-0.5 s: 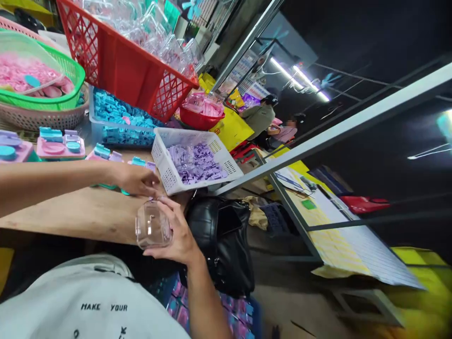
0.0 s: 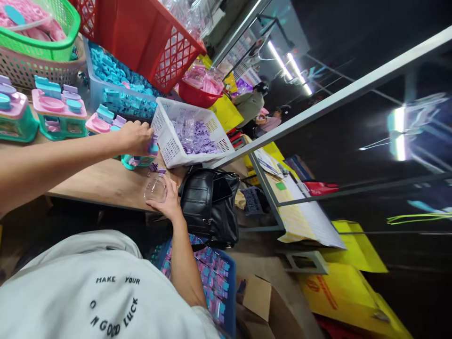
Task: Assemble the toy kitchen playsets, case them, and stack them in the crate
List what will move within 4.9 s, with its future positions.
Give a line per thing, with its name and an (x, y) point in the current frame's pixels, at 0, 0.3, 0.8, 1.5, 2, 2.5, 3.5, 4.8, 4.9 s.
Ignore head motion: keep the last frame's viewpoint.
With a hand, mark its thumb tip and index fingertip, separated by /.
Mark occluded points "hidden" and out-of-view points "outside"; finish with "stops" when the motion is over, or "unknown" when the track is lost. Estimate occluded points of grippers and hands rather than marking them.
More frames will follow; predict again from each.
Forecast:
pink and teal toy kitchen playset: (141, 153) (138, 163) (136, 164) (143, 175) stops
clear plastic cover: (155, 190) (175, 194) (174, 183) (144, 154) (130, 155) (130, 158) (127, 162) stops
left hand: (152, 156)/(151, 136) (149, 171)/(149, 135) (145, 173)/(145, 138) (148, 189)/(134, 150) (150, 188)/(137, 155) stops
right hand: (145, 203)/(162, 174) (161, 207)/(185, 173) (154, 198)/(181, 161) (140, 190)/(145, 139) (133, 184)/(134, 146) (135, 186)/(135, 152) (138, 187)/(124, 155) stops

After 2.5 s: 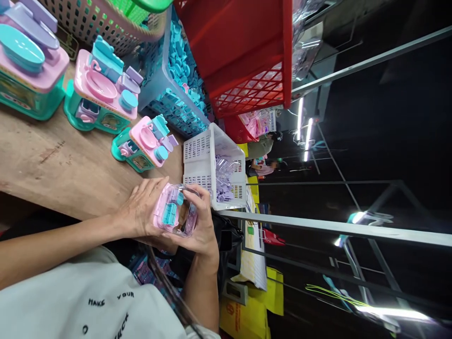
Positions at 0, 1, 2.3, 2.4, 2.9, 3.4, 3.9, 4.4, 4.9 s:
pink and teal toy kitchen playset: (167, 209) (167, 210) (166, 210) (166, 210) (168, 212) (167, 210) (164, 206) (164, 205) (165, 172)
clear plastic cover: (181, 211) (176, 211) (176, 208) (175, 209) (175, 212) (175, 209) (171, 206) (172, 205) (177, 169)
left hand: (171, 230)/(169, 181) (171, 232)/(170, 183) (171, 229)/(172, 183) (170, 232)/(172, 183) (168, 228)/(170, 183) (170, 229)/(171, 185) (167, 222)/(171, 184) (168, 227)/(170, 184) (160, 203)/(169, 173)
right hand: (162, 233)/(181, 193) (163, 231)/(164, 187) (161, 232)/(161, 187) (162, 231)/(163, 188) (162, 232)/(165, 189) (162, 234)/(159, 187) (162, 228)/(154, 185) (162, 233)/(162, 181) (172, 189)/(193, 159)

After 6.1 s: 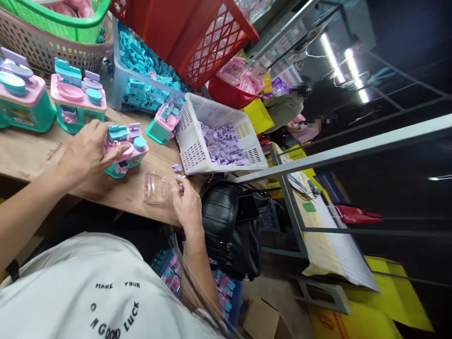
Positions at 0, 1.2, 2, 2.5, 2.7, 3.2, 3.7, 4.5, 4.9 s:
pink and teal toy kitchen playset: (125, 151) (132, 164) (148, 175) (149, 176) (149, 177) stops
clear plastic cover: hidden (160, 189) (148, 168) (146, 165) (149, 168) (148, 170) (144, 170) stops
left hand: (129, 144)/(118, 130) (135, 183)/(127, 134) (152, 192)/(142, 153) (152, 193)/(142, 153) (150, 193)/(142, 154) (149, 194)/(142, 157) stops

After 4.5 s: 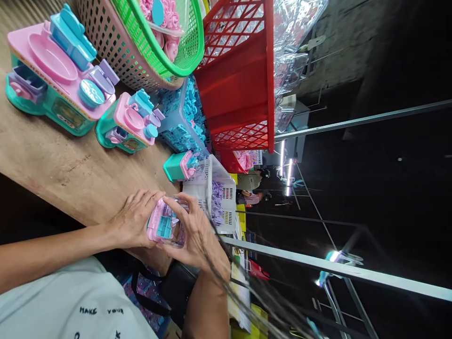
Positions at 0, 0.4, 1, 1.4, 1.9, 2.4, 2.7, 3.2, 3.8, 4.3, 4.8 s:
pink and teal toy kitchen playset: (162, 222) (162, 222) (161, 222) (161, 218) (163, 167) (171, 152) stops
pink and teal toy kitchen playset: (130, 122) (130, 122) (130, 122) (130, 122) (130, 122) (141, 120) (146, 162) (144, 171) (137, 167) (137, 163) (143, 177)
clear plastic cover: (172, 223) (172, 222) (171, 221) (171, 220) (181, 169) (185, 147) stops
clear plastic cover: hidden hidden hidden hidden hidden hidden hidden (209, 196) (215, 203) (165, 203) (161, 217)
left hand: (159, 239)/(167, 198) (157, 237)/(165, 199) (156, 235)/(166, 200) (160, 237)/(165, 199) (156, 199)/(164, 169) (185, 168)/(167, 97) (174, 189)/(178, 140) (153, 200)/(169, 155) (155, 197)/(154, 142) (152, 192)/(151, 138) (151, 207)/(154, 157)
right hand: (156, 244)/(161, 198) (160, 243)/(157, 197) (159, 244)/(157, 198) (156, 242)/(159, 194) (164, 188)/(193, 171) (165, 218)/(165, 208) (177, 221)/(175, 212) (207, 203)/(205, 194) (232, 207)/(210, 213) (160, 214)/(175, 195) (149, 242)/(165, 195)

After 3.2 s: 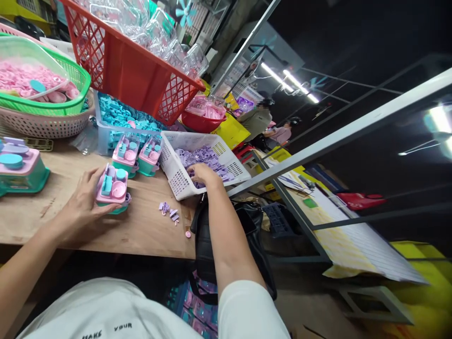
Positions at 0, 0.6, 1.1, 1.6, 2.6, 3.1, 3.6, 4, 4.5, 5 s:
pink and teal toy kitchen playset: (113, 189) (109, 190) (108, 187) (118, 194) (138, 205) (138, 206) (137, 205) (138, 205) (137, 207) (137, 209)
clear plastic cover: (191, 171) (176, 173) (141, 201) (144, 214) (126, 199) (128, 200) (125, 199) (128, 198) (125, 201) (125, 202)
left hand: (117, 204)/(108, 166) (116, 201)/(98, 165) (116, 199)/(93, 165) (122, 211)/(106, 175) (138, 218)/(123, 189) stops
right hand: (193, 178)/(187, 172) (189, 166)/(181, 184) (140, 212)/(149, 190) (146, 241)/(137, 196) (127, 222)/(106, 177) (132, 221)/(112, 179) (124, 223)/(109, 179) (125, 226)/(115, 183) (123, 226)/(107, 185) (124, 227)/(105, 189)

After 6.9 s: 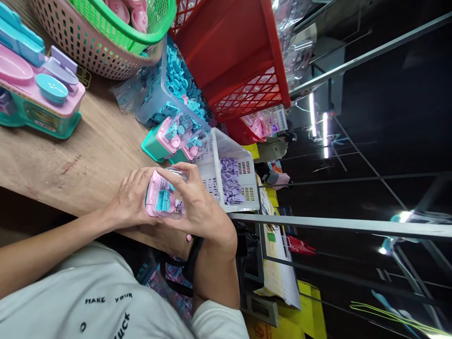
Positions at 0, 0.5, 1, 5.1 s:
pink and teal toy kitchen playset: (160, 195) (160, 195) (160, 196) (117, 136)
clear plastic cover: (169, 193) (170, 194) (168, 195) (118, 125)
right hand: (158, 220)/(154, 171) (156, 221)/(155, 173) (158, 223)/(151, 174) outside

